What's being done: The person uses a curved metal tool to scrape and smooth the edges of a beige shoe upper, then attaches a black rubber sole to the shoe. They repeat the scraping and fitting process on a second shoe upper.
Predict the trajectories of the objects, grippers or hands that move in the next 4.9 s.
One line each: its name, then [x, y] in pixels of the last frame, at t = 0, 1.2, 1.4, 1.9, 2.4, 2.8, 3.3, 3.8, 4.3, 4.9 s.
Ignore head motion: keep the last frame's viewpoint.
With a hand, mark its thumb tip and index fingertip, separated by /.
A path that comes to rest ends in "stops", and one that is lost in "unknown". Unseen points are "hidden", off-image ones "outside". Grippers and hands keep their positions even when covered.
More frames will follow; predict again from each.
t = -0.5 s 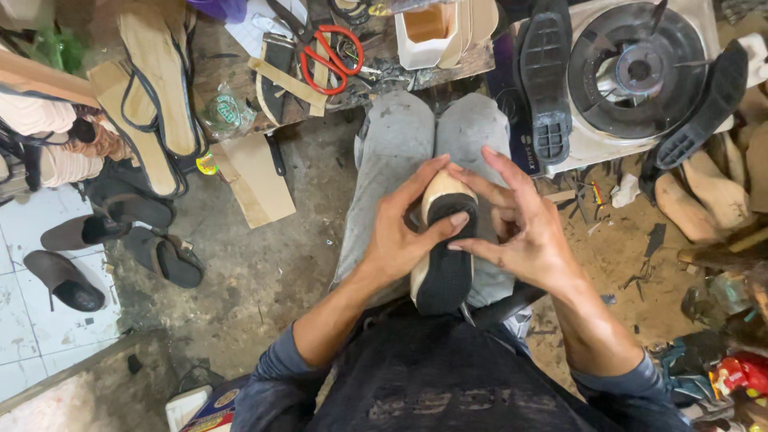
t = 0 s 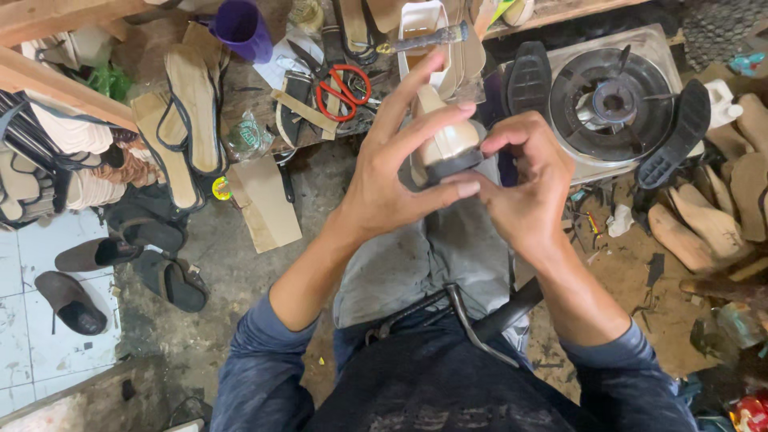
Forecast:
beige shoe with black sole on a wooden last: [445, 142] [408, 169] [414, 175] [427, 178] [418, 175] [421, 177] [422, 174] [425, 176] [421, 178] [419, 189]
left hand: [469, 179]/[464, 111] [415, 195]/[403, 166] [416, 196]/[407, 168] [403, 203]/[392, 173] [401, 198]/[390, 176] [409, 207]/[397, 176] [408, 197]/[396, 177] [427, 204]/[418, 173] [426, 204]/[421, 173] [455, 210]/[455, 177]
right hand: [462, 170]/[488, 141] [415, 199]/[433, 167] [413, 200]/[433, 156] [419, 206]/[425, 185] [413, 199]/[417, 184] [424, 200]/[429, 192] [420, 201]/[428, 185] [445, 205]/[455, 194] [459, 206]/[467, 182] [475, 208]/[477, 194]

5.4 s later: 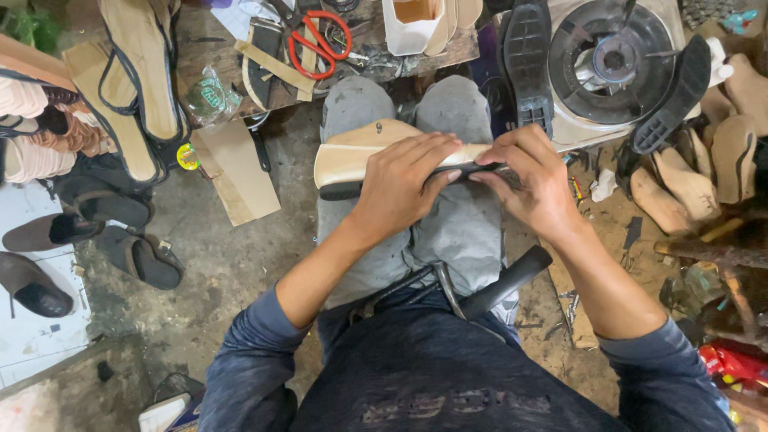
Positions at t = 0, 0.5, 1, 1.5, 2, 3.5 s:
beige shoe with black sole on a wooden last: [406, 160] [410, 163] [410, 165] [453, 127] [426, 131] [399, 141]
left hand: [456, 179]/[457, 143] [466, 182]/[462, 151] [463, 181]/[460, 150] [464, 152]/[454, 101] [426, 163]/[410, 108] [359, 169]/[356, 140]
right hand: [474, 181]/[485, 158] [471, 183]/[475, 145] [469, 180]/[472, 152] [467, 162]/[515, 70] [424, 164]/[451, 123] [376, 175]/[389, 149]

